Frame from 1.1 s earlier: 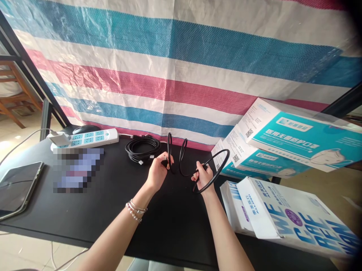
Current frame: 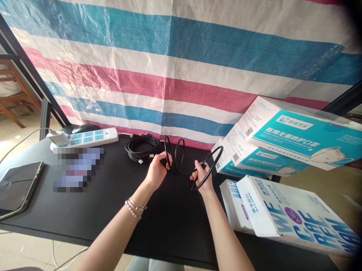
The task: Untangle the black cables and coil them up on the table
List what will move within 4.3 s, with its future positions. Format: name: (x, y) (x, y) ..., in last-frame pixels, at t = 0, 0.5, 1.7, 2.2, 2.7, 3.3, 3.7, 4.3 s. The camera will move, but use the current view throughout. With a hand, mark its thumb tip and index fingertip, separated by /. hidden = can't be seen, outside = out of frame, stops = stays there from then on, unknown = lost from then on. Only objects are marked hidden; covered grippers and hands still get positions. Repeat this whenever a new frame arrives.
left hand: (165, 155)/(169, 161) (163, 158)/(170, 162) (166, 161)/(171, 169) (174, 167)/(176, 171) (174, 167)/(175, 172) (176, 166)/(175, 174) (177, 166)/(175, 174) (174, 168)/(175, 172)

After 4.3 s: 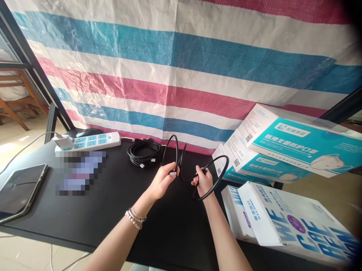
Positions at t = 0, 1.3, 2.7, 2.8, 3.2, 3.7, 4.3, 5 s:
left hand: (176, 173)/(176, 178) (172, 169)/(171, 178) (171, 168)/(171, 179) (171, 168)/(171, 179) (172, 168)/(172, 179) (173, 169)/(172, 179) (173, 175)/(175, 179) (173, 176)/(174, 179)

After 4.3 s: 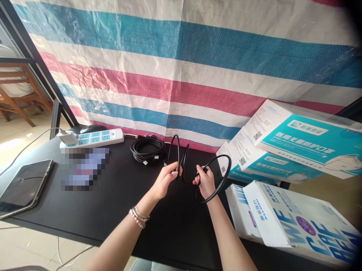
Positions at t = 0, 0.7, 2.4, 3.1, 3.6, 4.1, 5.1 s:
thick black cable: (187, 166) (187, 166) (185, 165) (183, 161) (188, 161) (182, 162) (182, 155)
left hand: (177, 172)/(179, 177) (177, 174)/(178, 177) (184, 169)/(187, 173) (178, 167)/(168, 175) (178, 162)/(173, 164) (170, 158)/(162, 162) (180, 171)/(177, 172)
right hand: (197, 164)/(201, 169) (197, 163)/(201, 169) (197, 163)/(200, 169) (191, 166)/(198, 168) (200, 166)/(208, 170) (199, 166)/(203, 175) (184, 176)/(187, 182)

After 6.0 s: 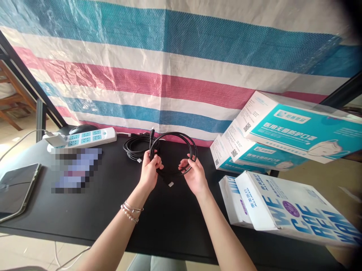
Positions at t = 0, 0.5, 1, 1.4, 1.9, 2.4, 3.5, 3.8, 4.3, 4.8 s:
thick black cable: (173, 153) (175, 157) (175, 171) (175, 184) (179, 171) (180, 169) (175, 167) (176, 167) (179, 168) (175, 170)
left hand: (160, 155)/(156, 151) (159, 150)/(157, 141) (164, 152)/(167, 152) (174, 163)/(176, 167) (164, 157)/(170, 161) (168, 163)/(169, 156) (162, 157)/(162, 152) (161, 156)/(161, 152) (165, 162)/(164, 155) (163, 157)/(163, 153)
right hand: (188, 160)/(189, 156) (189, 159)/(188, 164) (190, 160)/(195, 149) (182, 169)/(180, 168) (193, 157)/(192, 165) (196, 155)/(195, 163) (186, 161)/(192, 169) (189, 162)/(191, 167) (193, 159)/(199, 168) (190, 165)/(191, 163)

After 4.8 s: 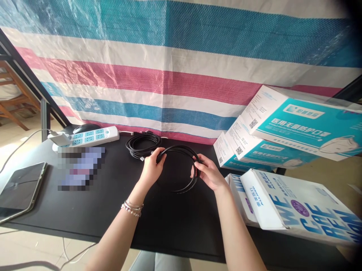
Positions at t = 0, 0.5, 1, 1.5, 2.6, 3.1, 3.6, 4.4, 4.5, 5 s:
right hand: (194, 163)/(194, 161) (193, 161)/(197, 164) (192, 164)/(195, 165) (189, 168)/(186, 165) (194, 163)/(188, 162) (195, 163)/(189, 162) (198, 179)/(185, 171) (201, 165)/(192, 164) (201, 161)/(193, 160) (202, 159)/(195, 157)

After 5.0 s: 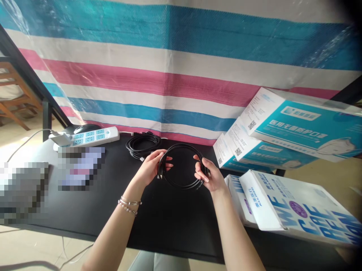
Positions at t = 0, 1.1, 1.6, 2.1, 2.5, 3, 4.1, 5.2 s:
thick black cable: (182, 166) (178, 169) (178, 169) (180, 170) (178, 167) (175, 168) (172, 175) (172, 180)
left hand: (165, 153)/(166, 152) (160, 153)/(159, 151) (157, 151)/(158, 149) (166, 157)/(165, 151) (160, 153)/(161, 156) (158, 151)/(160, 156) (163, 158)/(166, 156) (158, 160)/(167, 155)
right hand: (202, 159)/(195, 158) (201, 166)/(192, 159) (197, 163)/(195, 157) (199, 162)/(197, 156) (196, 162)/(195, 158) (201, 159)/(195, 159) (185, 169)/(180, 162) (186, 166)/(183, 173)

